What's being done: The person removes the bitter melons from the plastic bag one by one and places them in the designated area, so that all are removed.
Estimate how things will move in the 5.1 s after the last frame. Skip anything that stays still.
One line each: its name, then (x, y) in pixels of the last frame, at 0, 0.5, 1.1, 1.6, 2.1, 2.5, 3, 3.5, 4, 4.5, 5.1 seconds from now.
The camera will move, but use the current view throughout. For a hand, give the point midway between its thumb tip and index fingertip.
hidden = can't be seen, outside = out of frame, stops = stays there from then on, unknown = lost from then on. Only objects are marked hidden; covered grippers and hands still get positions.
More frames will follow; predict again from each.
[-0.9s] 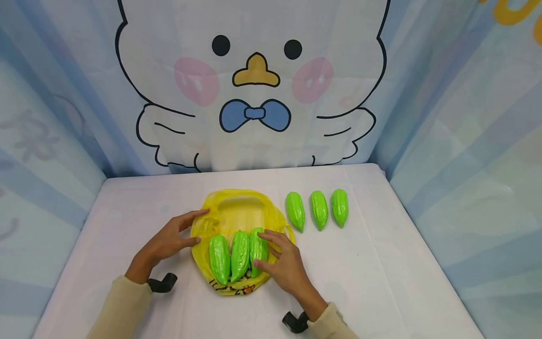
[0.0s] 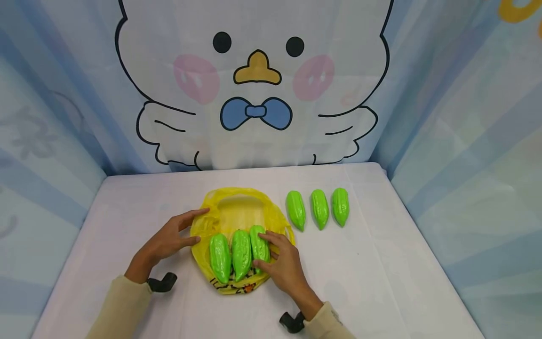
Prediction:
green bitter melon: (259, 248) (263, 245) (273, 240) (284, 237) (294, 238) (304, 240) (314, 242) (315, 244) stops
right hand: (258, 246) (263, 243) (274, 238) (286, 236) (297, 237) (305, 238) (314, 241) (315, 242) (317, 242) (319, 237) (305, 234)

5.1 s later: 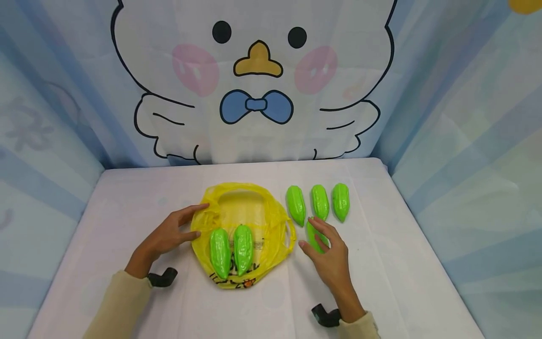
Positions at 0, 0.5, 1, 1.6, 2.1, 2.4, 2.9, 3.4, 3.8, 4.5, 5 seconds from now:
green bitter melon: (243, 249) (243, 249) (243, 249) (244, 248) (246, 247) (248, 243) (267, 225) (292, 215) (314, 210) (343, 211) (352, 216)
right hand: (305, 230) (277, 233) (248, 242) (238, 244) (240, 244) (244, 240) (264, 223) (290, 212) (312, 207) (341, 207) (350, 210)

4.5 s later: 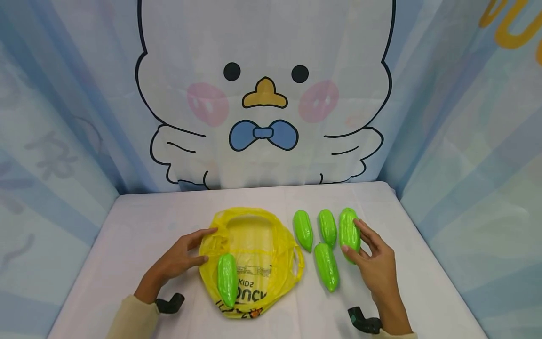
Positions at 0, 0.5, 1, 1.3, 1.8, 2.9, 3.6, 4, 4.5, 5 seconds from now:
green bitter melon: (350, 237) (359, 242) (357, 250) (354, 257) stops
right hand: (348, 232) (358, 236) (356, 245) (353, 251) (349, 255) (348, 248) (322, 245) (305, 245) (278, 251) (253, 262)

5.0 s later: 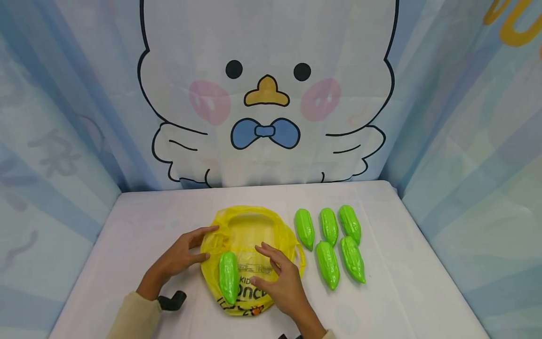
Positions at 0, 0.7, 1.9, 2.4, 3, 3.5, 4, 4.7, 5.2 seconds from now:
green bitter melon: (229, 277) (229, 277) (237, 269) (251, 257) (275, 246) (305, 238) (330, 240) (356, 244) (369, 248)
right hand: (255, 260) (230, 269) (231, 267) (248, 255) (272, 244) (303, 236) (327, 237) (354, 240) (367, 242)

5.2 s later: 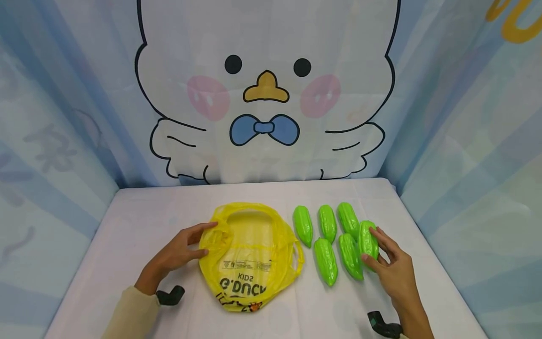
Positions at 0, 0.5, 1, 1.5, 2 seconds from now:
green bitter melon: (368, 245) (377, 245) (379, 247) stops
right hand: (366, 239) (375, 240) (377, 242) (377, 245) unknown

